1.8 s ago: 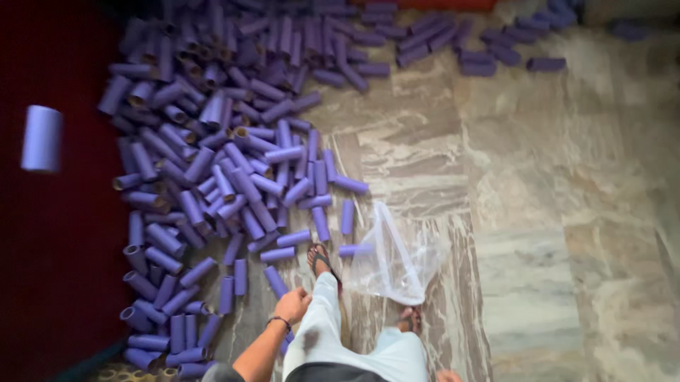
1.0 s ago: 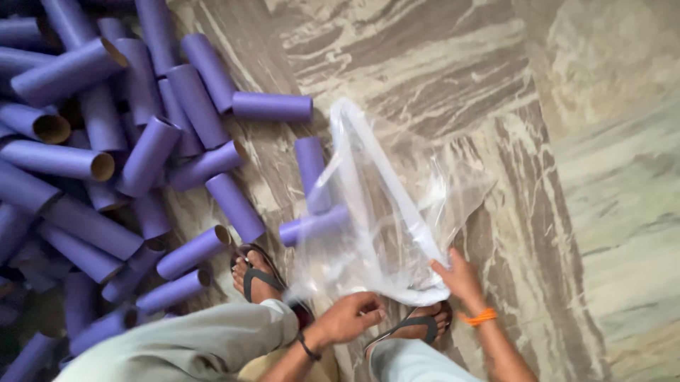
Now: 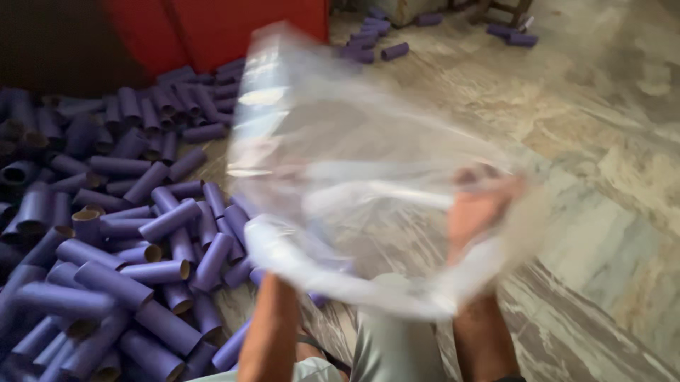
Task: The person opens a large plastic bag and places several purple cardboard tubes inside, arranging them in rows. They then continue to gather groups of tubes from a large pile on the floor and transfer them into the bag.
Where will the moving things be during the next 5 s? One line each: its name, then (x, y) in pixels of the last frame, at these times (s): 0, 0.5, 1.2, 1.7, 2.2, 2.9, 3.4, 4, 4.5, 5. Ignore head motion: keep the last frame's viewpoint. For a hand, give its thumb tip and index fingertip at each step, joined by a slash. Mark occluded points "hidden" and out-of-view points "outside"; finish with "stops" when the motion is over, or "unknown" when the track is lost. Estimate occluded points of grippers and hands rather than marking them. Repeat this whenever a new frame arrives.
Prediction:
clear plastic bag: (372, 191) (326, 242) (387, 243) (369, 227) (354, 214) stops
bunch of purple cardboard tubes: hidden hidden hidden hidden (270, 254) (279, 257) (268, 274) (253, 274) (226, 258) (162, 253)
bunch of purple cardboard tubes: hidden hidden hidden hidden hidden (221, 317) outside (233, 345) outside (140, 364)
left hand: (355, 171)/(330, 120) (321, 180)/(300, 148) (342, 208)/(329, 199) (362, 239)/(360, 230) (260, 285)/(264, 271) (226, 341)/(234, 316) outside (216, 368)/(221, 360) outside outside
right hand: (539, 185)/(544, 167) (611, 198)/(657, 171) (425, 182)/(437, 162) (366, 233)/(373, 216) (311, 245)/(305, 229) (291, 240)/(283, 244) (277, 290)/(276, 295) (266, 273)/(259, 283) (238, 250)/(232, 253) (191, 250)/(181, 253)

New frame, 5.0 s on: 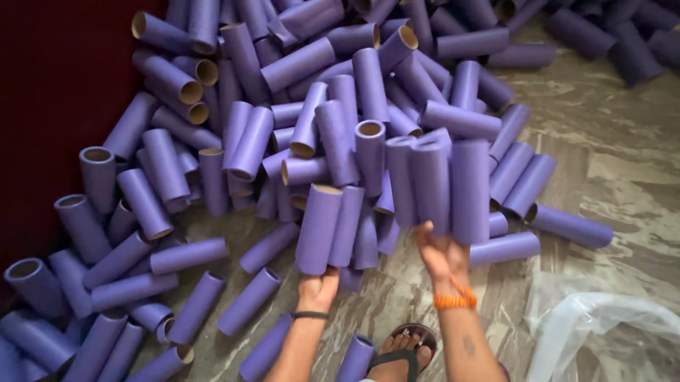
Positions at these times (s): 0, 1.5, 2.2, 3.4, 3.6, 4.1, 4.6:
clear plastic bag: (606, 337) (606, 337) (606, 337) (606, 337) (606, 337) (638, 374) (627, 381)
bunch of purple cardboard tubes: (438, 186) (391, 149) (601, 266) outside outside outside outside
bunch of purple cardboard tubes: (329, 227) (304, 172) (357, 207) outside outside outside outside
left hand: (309, 251)/(313, 241) (267, 199)/(271, 186) (330, 240)/(326, 227) outside outside (620, 294)/(594, 280) (621, 306)/(586, 282)
right hand: (462, 216)/(449, 204) (378, 190)/(402, 167) (661, 303)/(647, 275) outside outside outside outside

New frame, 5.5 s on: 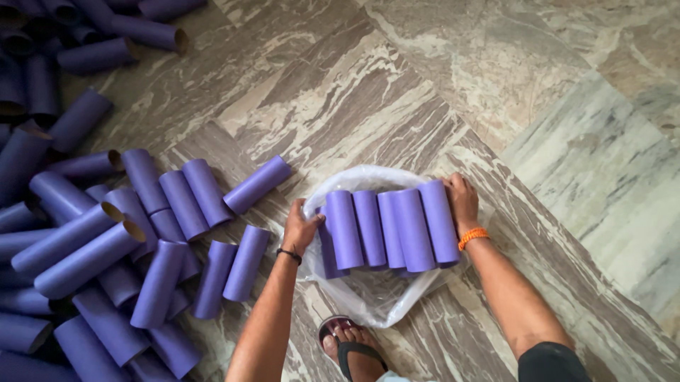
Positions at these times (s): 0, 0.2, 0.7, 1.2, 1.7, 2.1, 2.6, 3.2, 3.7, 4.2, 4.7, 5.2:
clear plastic bag: (377, 242) (376, 241) (380, 235) (383, 259) (420, 274) (431, 282) (423, 297) (417, 297) (423, 305) (422, 299) (407, 281) (412, 284)
bunch of purple cardboard tubes: (419, 227) (419, 227) (419, 227) (419, 227) (458, 277) (484, 319) (507, 350) (507, 350) (507, 350) (507, 350) (464, 302) (440, 279)
bunch of purple cardboard tubes: (351, 230) (351, 230) (351, 230) (351, 230) (383, 291) (383, 315) (339, 279) (340, 277) (343, 260) (367, 293) (359, 287) (357, 298)
left hand: (323, 216)/(308, 201) (318, 214)/(304, 200) (311, 209)/(297, 198) (332, 283)/(308, 272) (317, 299)/(309, 282) (318, 337)/(310, 318) (321, 339)/(303, 312) (319, 333)/(311, 311) (321, 352)/(315, 328) (309, 337)/(302, 315) (303, 324)/(304, 302) (282, 325)/(295, 305)
right hand: (440, 185)/(443, 184) (446, 180)/(446, 189) (466, 179)/(467, 177) (469, 229)/(480, 220) (537, 242)/(543, 236) (561, 240)/(572, 225) (331, 305)/(319, 296) (308, 318)/(303, 308) (309, 315)/(293, 291) (374, 335)/(364, 314) (534, 255)/(535, 244) (525, 248)/(537, 232)

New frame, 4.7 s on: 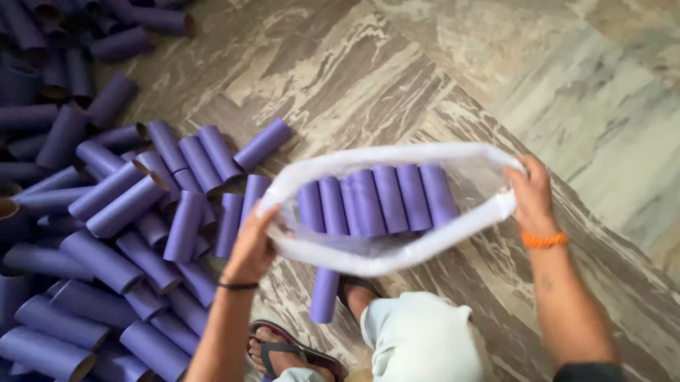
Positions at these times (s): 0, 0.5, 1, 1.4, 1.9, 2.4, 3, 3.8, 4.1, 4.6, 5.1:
clear plastic bag: (388, 207) (391, 203) (396, 206) (397, 212) (394, 210) (391, 217) (380, 182) stops
bunch of purple cardboard tubes: hidden hidden hidden hidden hidden hidden hidden (231, 331) (177, 301) (138, 285) (127, 280)
bunch of purple cardboard tubes: hidden hidden hidden hidden hidden hidden hidden outside (178, 378) (136, 372) outside
left hand: (282, 213)/(286, 202) (267, 216)/(281, 208) (293, 228)/(285, 208) (293, 227)/(284, 209) (302, 207)/(297, 192) (308, 207)/(298, 188) (246, 270)/(234, 241) outside outside outside outside
right hand: (499, 173)/(502, 164) (474, 155)/(483, 138) (311, 233)/(310, 220) (310, 230)/(300, 214) (337, 209)/(338, 183) (331, 208)/(341, 179) (326, 213)/(327, 191) (258, 307)/(243, 302) (207, 305)/(201, 306) (176, 286)/(170, 288) (159, 278)/(147, 284)

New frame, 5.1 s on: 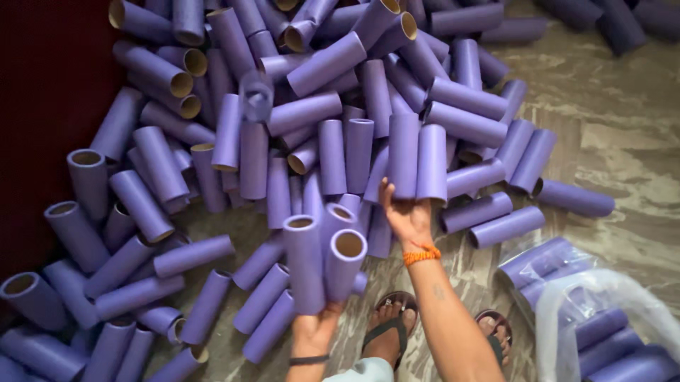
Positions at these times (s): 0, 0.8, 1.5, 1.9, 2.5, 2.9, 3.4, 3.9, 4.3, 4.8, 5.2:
clear plastic bag: (595, 318) (595, 318) (595, 318) (595, 318) (595, 318) (595, 318) (595, 318) (617, 373) (615, 381) (598, 381) outside
bunch of purple cardboard tubes: (416, 159) (429, 230) (402, 212) (505, 241) outside outside outside outside outside outside outside
bunch of purple cardboard tubes: (324, 255) (296, 231) (321, 189) (271, 255) (613, 365) (679, 370) (656, 366) (629, 348) (653, 370) (646, 374) outside
left hand: (317, 282)/(315, 265) (307, 280)/(301, 272) (294, 223)/(298, 208) (269, 262)/(272, 240) (588, 357)/(601, 341) outside outside/(603, 372) (666, 290)/(655, 275) (611, 337)/(601, 314) (635, 371)/(631, 343) (644, 342)/(636, 317)
right hand: (422, 182)/(405, 171) (449, 253)/(438, 242) (404, 243)/(409, 235) (530, 257)/(535, 241) outside outside outside outside outside outside outside

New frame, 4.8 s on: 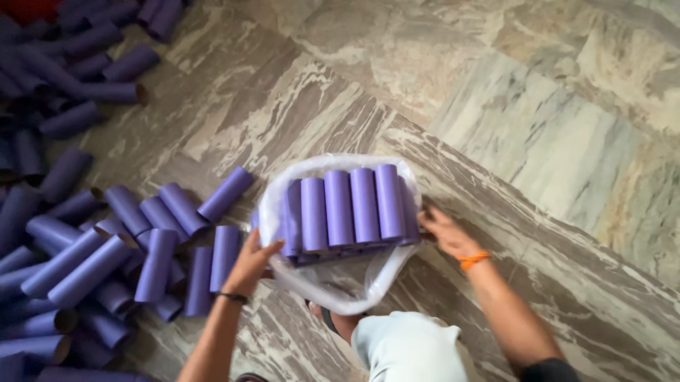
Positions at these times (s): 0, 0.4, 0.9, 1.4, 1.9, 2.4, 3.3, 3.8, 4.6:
clear plastic bag: (340, 228) (347, 210) (340, 206) (369, 204) (350, 215) (358, 210) (352, 222) (347, 222) (344, 223)
bunch of purple cardboard tubes: (377, 205) (377, 200) (363, 191) (354, 210) (354, 210) (354, 210) (348, 222) (349, 227) (339, 233)
bunch of purple cardboard tubes: (313, 212) (313, 207) (301, 213) (295, 247) (276, 253) (275, 257) (275, 257) (275, 261) (270, 261)
left hand: (279, 241)/(273, 226) (247, 236)/(245, 222) (211, 240)/(212, 243) (269, 269)/(257, 254) (241, 277)/(228, 256) (252, 273)/(241, 254) (234, 272)/(237, 256) (229, 275)/(230, 256) (223, 277)/(231, 261)
right hand: (428, 215)/(425, 203) (453, 201)/(460, 195) (448, 155)/(446, 143) (323, 268)/(296, 242) (298, 263)/(290, 259) (341, 268)/(315, 245) (329, 266)/(311, 255) (317, 263)/(296, 259) (334, 258)/(309, 260)

